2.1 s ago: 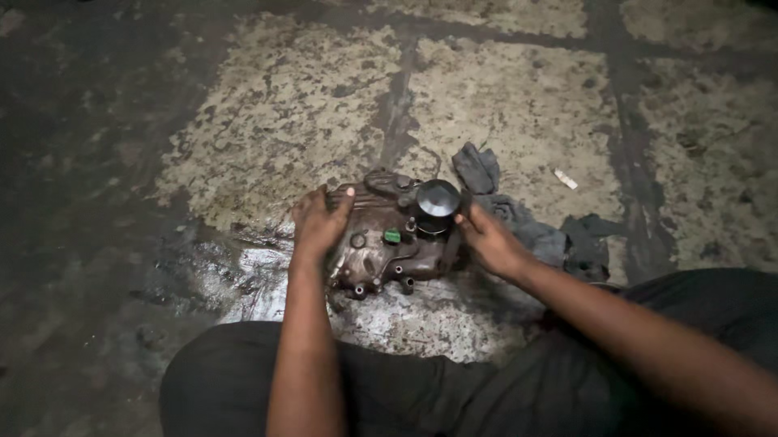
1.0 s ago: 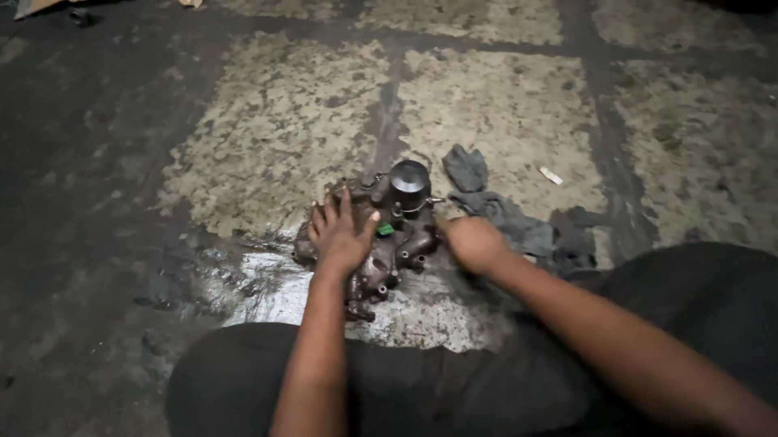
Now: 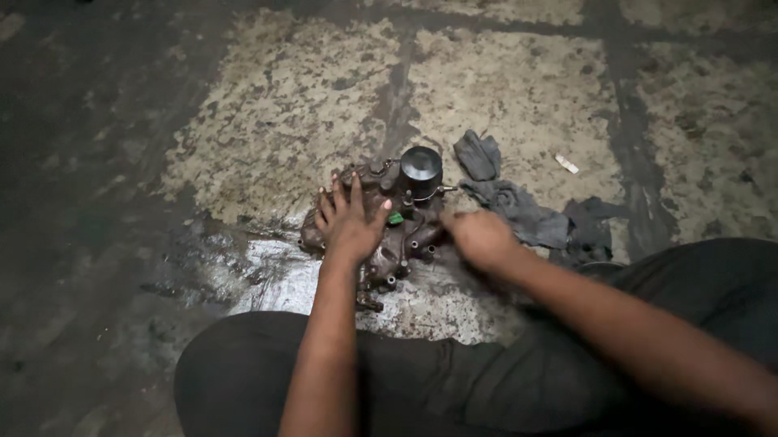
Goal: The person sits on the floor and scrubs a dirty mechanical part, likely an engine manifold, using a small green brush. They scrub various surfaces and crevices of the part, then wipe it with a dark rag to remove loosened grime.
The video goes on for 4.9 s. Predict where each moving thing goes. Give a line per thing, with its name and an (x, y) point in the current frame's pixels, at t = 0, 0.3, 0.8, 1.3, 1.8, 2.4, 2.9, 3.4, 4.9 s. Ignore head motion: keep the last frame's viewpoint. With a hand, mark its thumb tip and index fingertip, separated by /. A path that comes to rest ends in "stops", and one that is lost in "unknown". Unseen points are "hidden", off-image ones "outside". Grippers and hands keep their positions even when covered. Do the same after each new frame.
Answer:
right hand: (461, 229)/(449, 218) (464, 222)/(455, 210) (458, 221)/(453, 210) (465, 225)/(455, 210) (464, 233)/(456, 221) (462, 234)/(453, 223) (461, 227)/(460, 225) (457, 226)/(450, 213) (450, 237)/(457, 237)

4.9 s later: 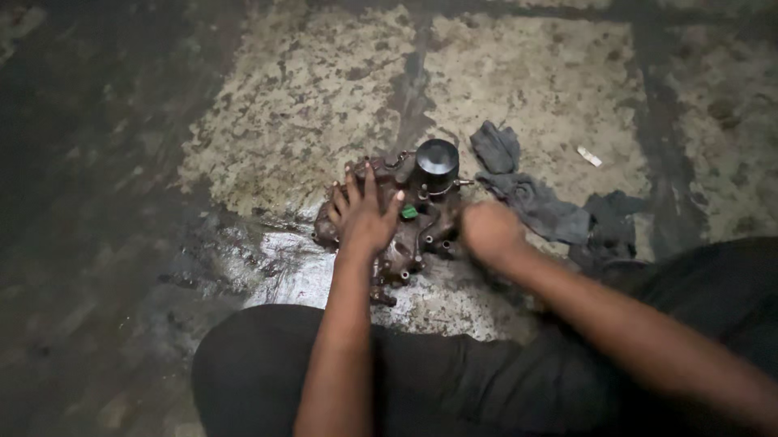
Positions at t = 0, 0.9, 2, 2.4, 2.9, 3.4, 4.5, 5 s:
right hand: (465, 236)/(472, 236) (455, 240)/(461, 234) (466, 220)/(473, 218) (464, 213)/(470, 216) (459, 208)/(464, 206) (463, 203)/(470, 203) (462, 215)/(471, 217) (467, 226)/(471, 221)

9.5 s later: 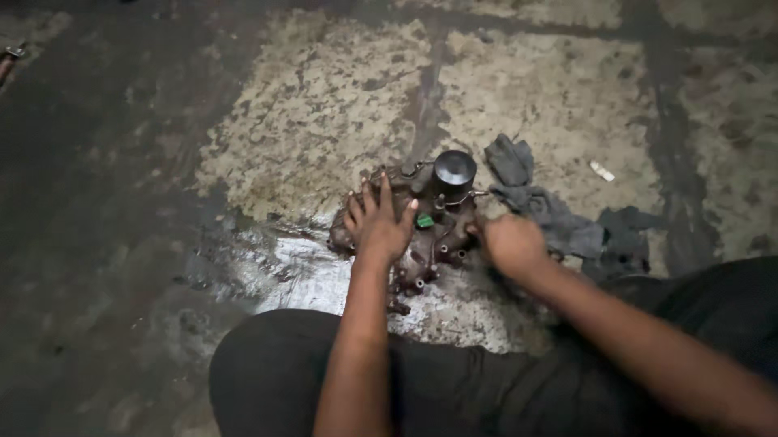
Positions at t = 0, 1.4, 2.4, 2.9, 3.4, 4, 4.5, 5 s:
small scrubbing brush: (494, 234) (487, 228) (492, 227) (494, 226) (493, 236) (485, 245) (468, 226) (466, 225)
left hand: (415, 203)/(381, 172) (414, 203)/(382, 172) (416, 201)/(383, 170) (416, 199)/(382, 168) (415, 199)/(384, 167) (404, 198)/(381, 162) (405, 196)/(382, 163) (385, 180)/(359, 168)
right hand: (477, 229)/(482, 217) (472, 243)/(479, 238) (473, 227)/(468, 222) (480, 226)/(474, 216) (483, 239)/(475, 230) (473, 252)/(469, 246) (459, 236)/(463, 229) (460, 230)/(469, 228)

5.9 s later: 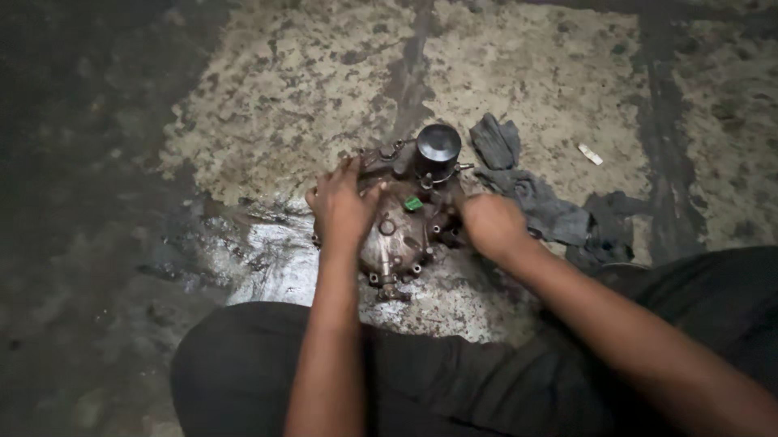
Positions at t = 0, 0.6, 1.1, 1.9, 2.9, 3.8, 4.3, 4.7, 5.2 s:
left hand: (381, 187)/(356, 157) (372, 183)/(353, 163) (369, 179)/(354, 160) (370, 182)/(354, 165) (370, 179)/(353, 163) (367, 179)/(353, 164) (364, 176)/(352, 160) (366, 180)/(354, 160) (366, 182)/(350, 162)
right hand: (470, 214)/(466, 206) (469, 206)/(465, 199) (464, 216)/(464, 210) (472, 218)/(465, 209) (461, 226)/(460, 215) (474, 200)/(473, 196) (467, 211)/(473, 210) (473, 218)/(475, 213) (463, 231)/(469, 214)

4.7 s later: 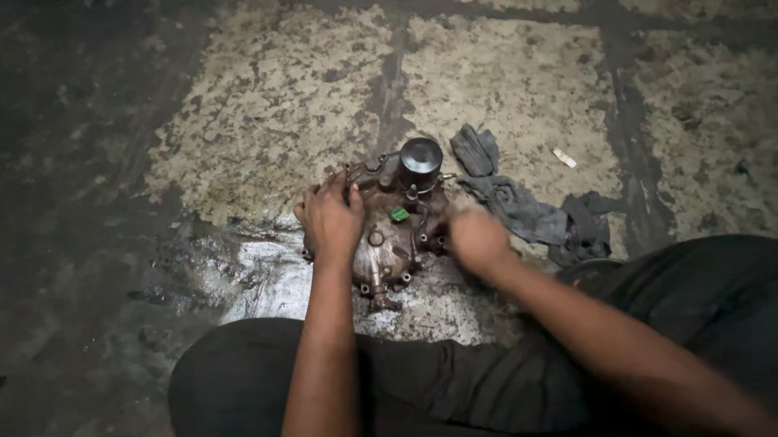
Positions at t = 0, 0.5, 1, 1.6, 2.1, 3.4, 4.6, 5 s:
brown engine cover with black oil filter: (383, 227) (384, 227) (382, 227) (381, 227) (382, 231) (382, 227) (403, 215) (398, 216)
small scrubbing brush: hidden hidden hidden hidden (467, 243) (467, 234) (442, 243) (443, 241)
left hand: (355, 191)/(343, 173) (355, 193)/(339, 174) (355, 192)/(340, 173) (354, 191)/(340, 173) (355, 190)/(340, 175) (355, 190)/(339, 171) (407, 183)/(392, 156) (398, 179)/(383, 154)
right hand: (460, 224)/(461, 219) (451, 237)/(456, 220) (458, 221)/(462, 218) (455, 222)/(462, 219) (455, 235)/(463, 231) (447, 236)/(450, 228) (431, 245)/(428, 246) (433, 243)/(430, 242)

